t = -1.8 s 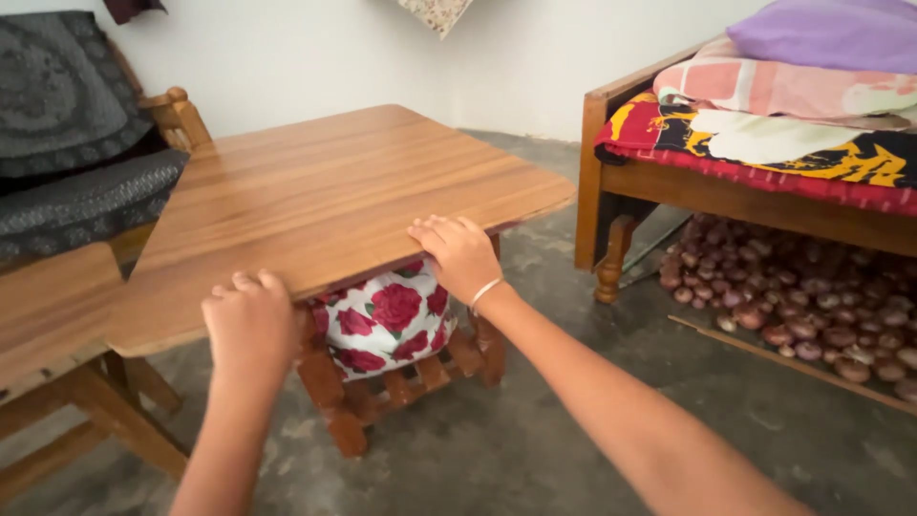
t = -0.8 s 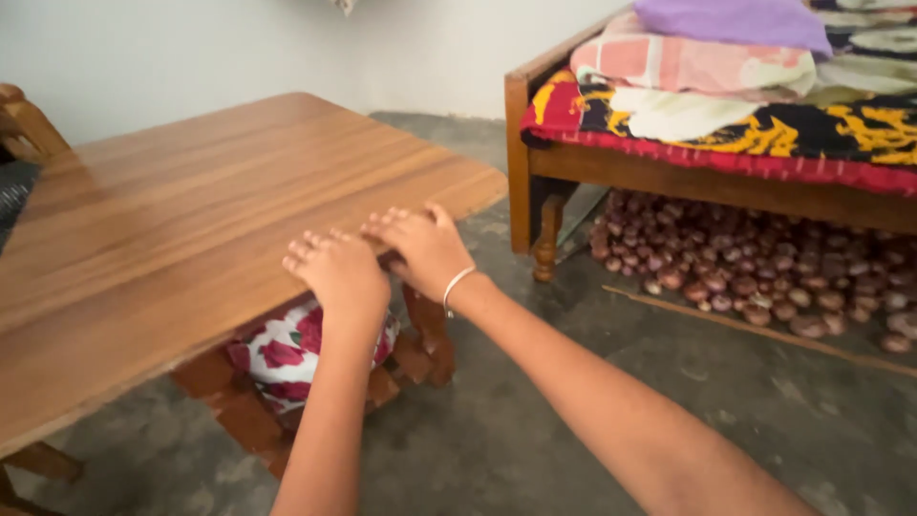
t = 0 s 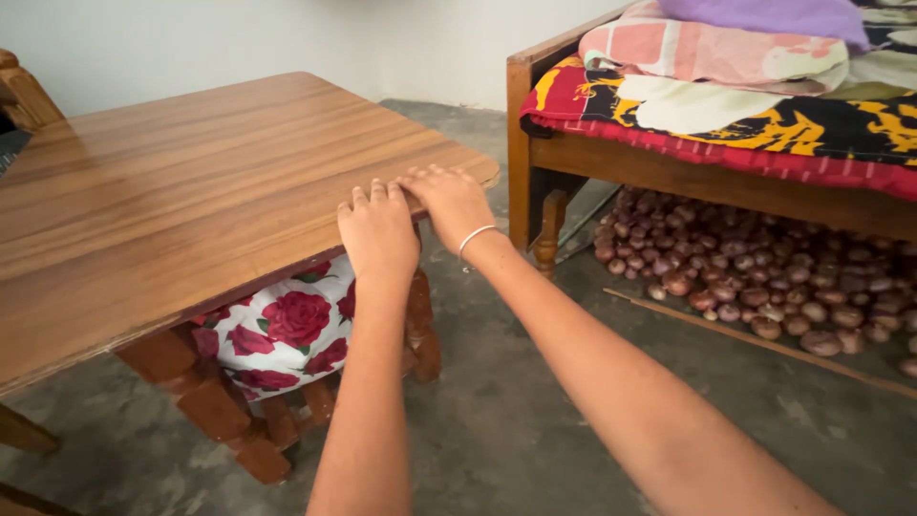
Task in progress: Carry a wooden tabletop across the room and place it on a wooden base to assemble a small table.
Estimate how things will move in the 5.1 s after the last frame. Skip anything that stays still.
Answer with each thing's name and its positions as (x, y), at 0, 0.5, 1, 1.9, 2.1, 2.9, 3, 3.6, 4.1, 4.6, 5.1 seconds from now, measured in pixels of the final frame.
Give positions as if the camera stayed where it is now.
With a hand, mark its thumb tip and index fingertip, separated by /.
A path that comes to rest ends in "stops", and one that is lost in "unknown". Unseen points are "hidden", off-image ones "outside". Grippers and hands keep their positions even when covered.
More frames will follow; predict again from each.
large wooden tabletop with rounded corners: (218, 183) (241, 169) (250, 164) (247, 174) (243, 176) (235, 191) (239, 195) (218, 198) (178, 200) (152, 207) (152, 212)
left hand: (395, 214)/(387, 183) (413, 188)/(398, 167) (419, 191)/(408, 172) (418, 199)/(407, 178) (418, 202)/(406, 180) (412, 228)/(403, 204) (412, 230)/(404, 207) (380, 253)/(384, 220) (186, 315)/(196, 278) (103, 348)/(95, 310) (100, 359)/(94, 316)
right hand: (422, 199)/(401, 177) (451, 188)/(422, 166) (454, 182)/(433, 161) (453, 189)/(435, 166) (453, 192)/(437, 169) (451, 219)/(436, 194) (450, 220)/(435, 196) (427, 254)/(409, 206) (248, 311)/(228, 263) (127, 343)/(110, 299) (124, 355)/(109, 317)

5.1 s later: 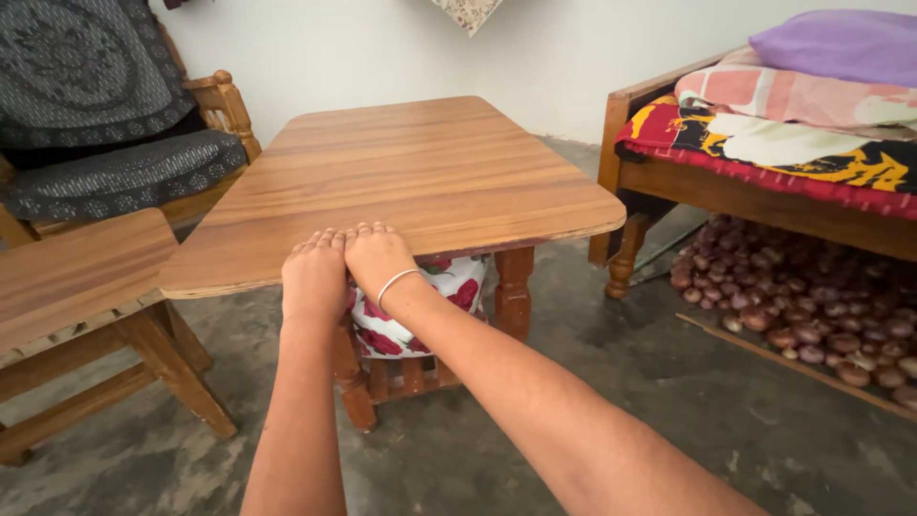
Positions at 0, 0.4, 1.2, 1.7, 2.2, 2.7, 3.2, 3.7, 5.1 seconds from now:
large wooden tabletop with rounded corners: (393, 172) (392, 175) (385, 179) (382, 183) (372, 176) (336, 179) (318, 182) (345, 183) (340, 193)
left hand: (339, 263)/(341, 234) (339, 264)/(338, 239) (335, 279)/(333, 253) (334, 287)/(329, 257) (280, 302)/(294, 265) (210, 300)/(210, 266) (206, 291)/(208, 264) (213, 297)/(214, 270) (263, 303)/(246, 288)
right hand: (354, 264)/(353, 236) (354, 270)/(353, 244) (356, 271)/(352, 251) (351, 277)/(345, 252) (360, 280)/(350, 245) (249, 303)/(235, 259) (245, 284)/(231, 256) (251, 290)/(235, 264) (299, 308)/(270, 281)

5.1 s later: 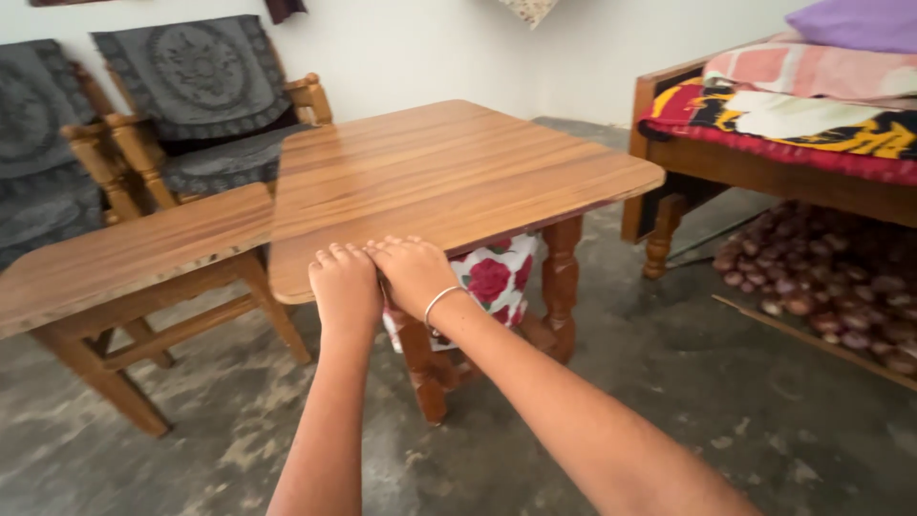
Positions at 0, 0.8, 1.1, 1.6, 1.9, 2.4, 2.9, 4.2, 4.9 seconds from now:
large wooden tabletop with rounded corners: (424, 173) (439, 188) (433, 189) (431, 202) (431, 202) (442, 202) (439, 207) (445, 184) (462, 191)
left hand: (359, 266)/(346, 254) (505, 233)/(496, 215) (501, 235)/(494, 223) (505, 244)/(496, 224) (503, 246)/(495, 229) (504, 252)/(497, 232) (507, 255)/(495, 239) (596, 215)/(591, 214) (603, 226)/(597, 220)
right hand: (390, 269)/(368, 246) (520, 228)/(512, 215) (518, 228)/(511, 212) (516, 235)/(509, 221) (518, 239)/(514, 227) (521, 244)/(513, 230) (524, 251)/(515, 233) (612, 211)/(606, 194) (622, 221)/(618, 206)

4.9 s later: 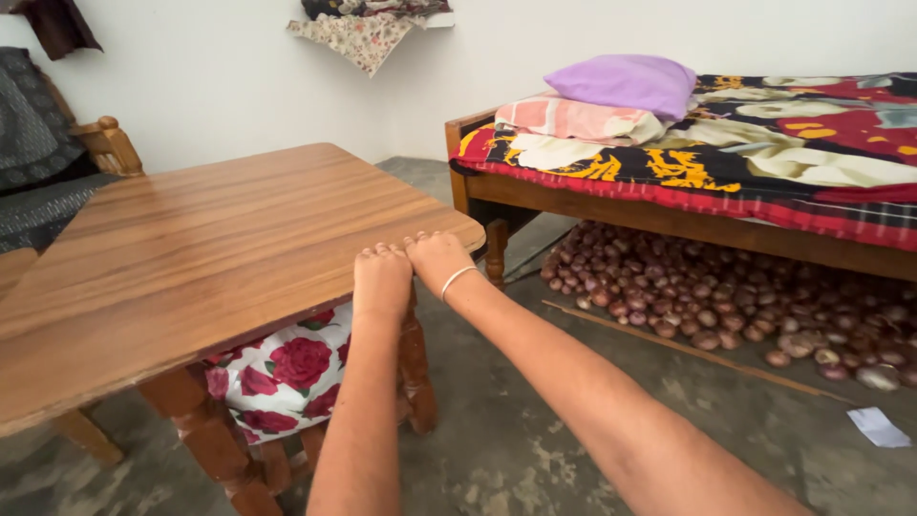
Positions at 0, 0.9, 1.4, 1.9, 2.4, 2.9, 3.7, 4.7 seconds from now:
large wooden tabletop with rounded corners: (232, 244) (228, 243) (207, 254) (193, 248) (186, 259) (163, 270) (206, 247) (305, 246)
left hand: (396, 263)/(391, 257) (366, 282)/(365, 259) (214, 359)/(217, 318) (17, 413)/(23, 370) (14, 425)/(5, 384) (9, 438)/outside (94, 381)/(92, 335) (240, 310)/(211, 303)
right hand: (416, 255)/(412, 241) (394, 276)/(386, 261) (262, 363)/(246, 324) (41, 408)/(32, 379) (21, 405)/(13, 382) (28, 423)/(1, 388) (78, 447)/(55, 364) (239, 315)/(256, 286)

